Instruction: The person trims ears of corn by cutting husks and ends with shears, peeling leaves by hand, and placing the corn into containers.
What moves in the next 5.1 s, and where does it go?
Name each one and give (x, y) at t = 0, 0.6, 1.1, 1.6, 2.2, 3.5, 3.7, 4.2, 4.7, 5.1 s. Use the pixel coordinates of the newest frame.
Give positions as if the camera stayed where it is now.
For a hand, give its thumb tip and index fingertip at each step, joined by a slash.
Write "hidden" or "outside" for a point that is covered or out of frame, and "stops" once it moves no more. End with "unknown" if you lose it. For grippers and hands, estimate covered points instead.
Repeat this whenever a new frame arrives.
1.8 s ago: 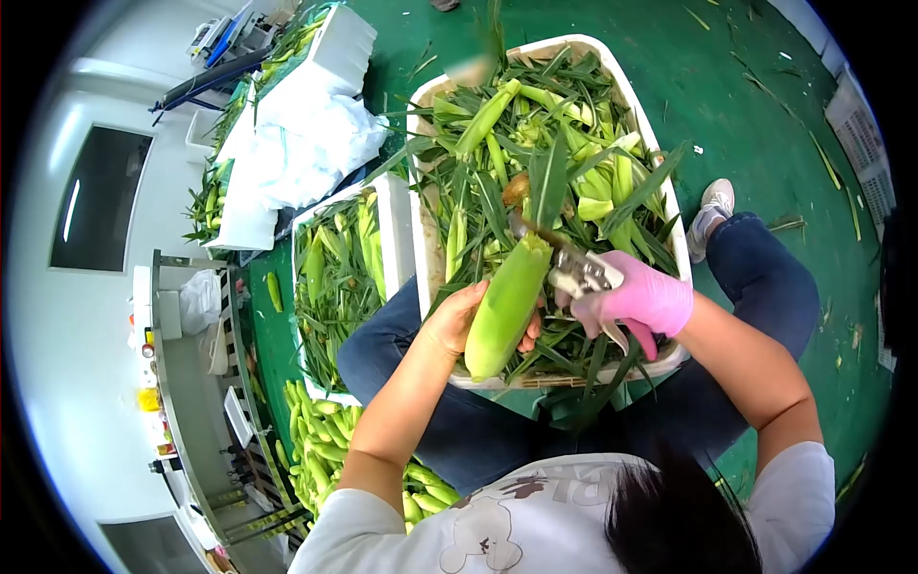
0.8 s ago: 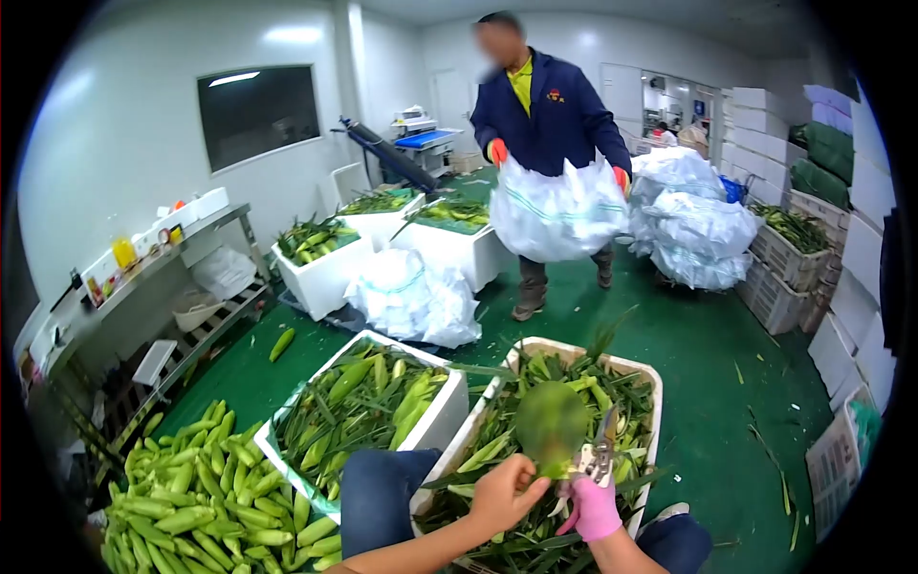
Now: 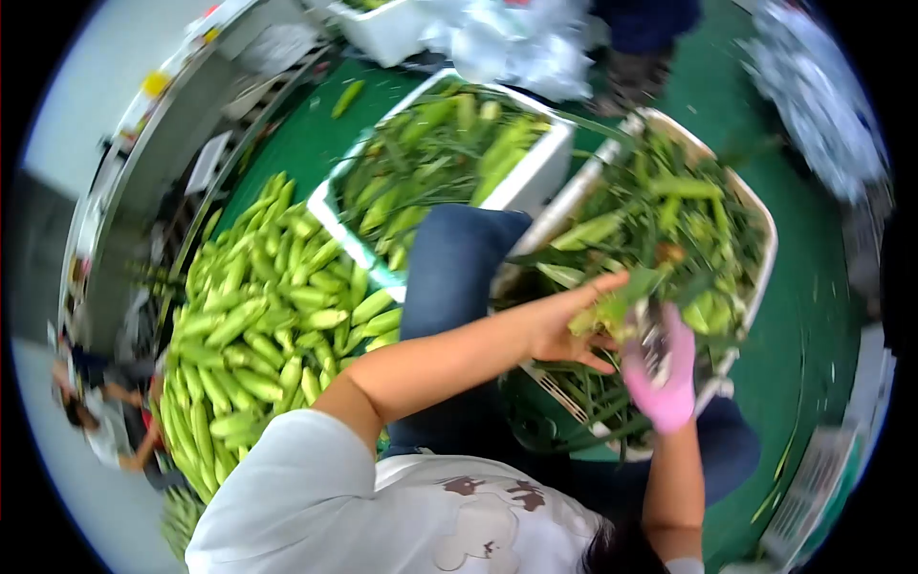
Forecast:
metal pruning shears: (653, 337) (664, 301) (687, 285) (718, 278) (726, 311) (711, 340) (703, 347) (676, 353) (725, 362) (693, 357)
large leafy ear of corn: hidden hidden (411, 140) (628, 131) (686, 264) (673, 280) (656, 303) (621, 317) (681, 319) (646, 325)
left hand: (619, 267)/(633, 308) (192, 277)/(197, 274) (438, 137)/(413, 128) (591, 153)/(591, 132) (661, 291)/(659, 266) (682, 306)/(673, 264) (671, 322)/(654, 308) (669, 307)/(632, 341) (664, 345)/(683, 296) (665, 334)/(659, 320)
right hand: (628, 349)/(638, 314) (646, 316)/(644, 299) (665, 295)/(665, 281) (699, 304)/(714, 267) (717, 324)/(719, 316) (690, 362)/(719, 314) (680, 380)/(710, 324) (662, 374)/(659, 367) (701, 391)/(695, 361) (670, 380)/(671, 358)

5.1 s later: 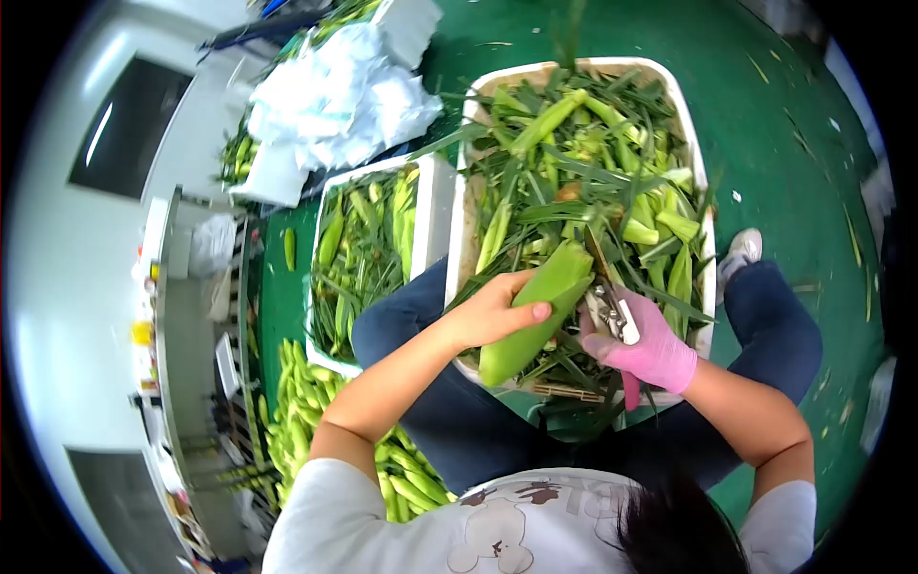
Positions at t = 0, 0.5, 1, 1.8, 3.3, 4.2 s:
metal pruning shears: (610, 304) (578, 281) (562, 268) (608, 227) (633, 242) (623, 275)
large leafy ear of corn: (535, 313) (303, 484) hidden hidden hidden hidden
green ear of corn with brown silk: hidden hidden hidden (423, 163) (528, 197) (555, 264)
left hand: (548, 314)/(561, 290) (282, 486)/(293, 475) (330, 269)/(344, 267) (405, 191)/(410, 168) (500, 225)/(476, 193) (554, 304)/(540, 251)
right hand: (590, 348)/(590, 320) (578, 290)/(566, 292) (552, 286)/(554, 275) (598, 278)/(597, 231) (608, 290)/(604, 247) (610, 310)/(617, 237)

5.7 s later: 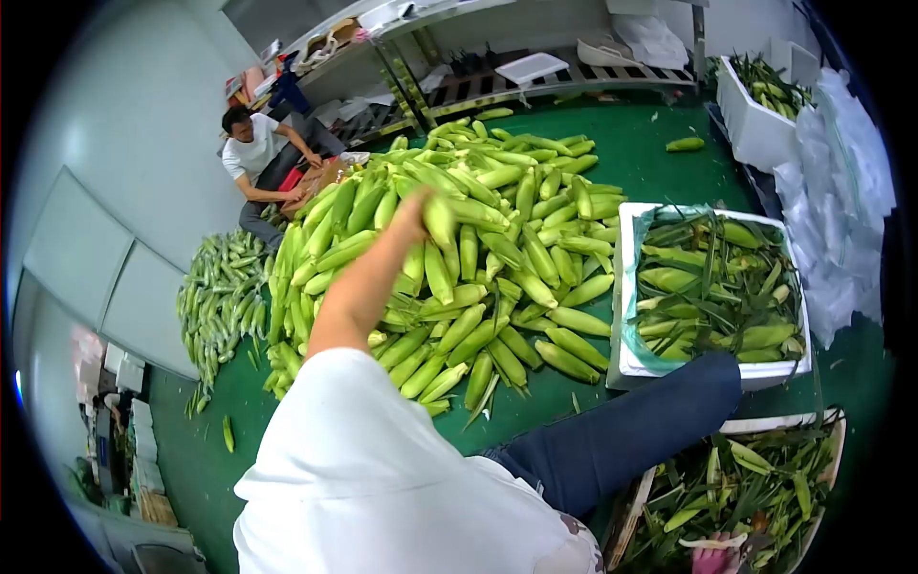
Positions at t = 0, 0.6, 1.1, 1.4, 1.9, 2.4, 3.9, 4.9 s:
metal pruning shears: (746, 548) outside outside outside outside outside (733, 573) (733, 569)
slender ear of corn with silk: hidden (683, 259) (754, 294) (814, 494) outside (748, 560) (768, 522) (765, 515)
left hand: (429, 187)/(438, 200) (697, 256)/(685, 248) (760, 305)/(756, 284) unknown
right hand: (743, 556)/(752, 531) outside/(738, 560) outside/(744, 558) outside outside outside (720, 571)/(726, 566) (722, 562)/(742, 567)

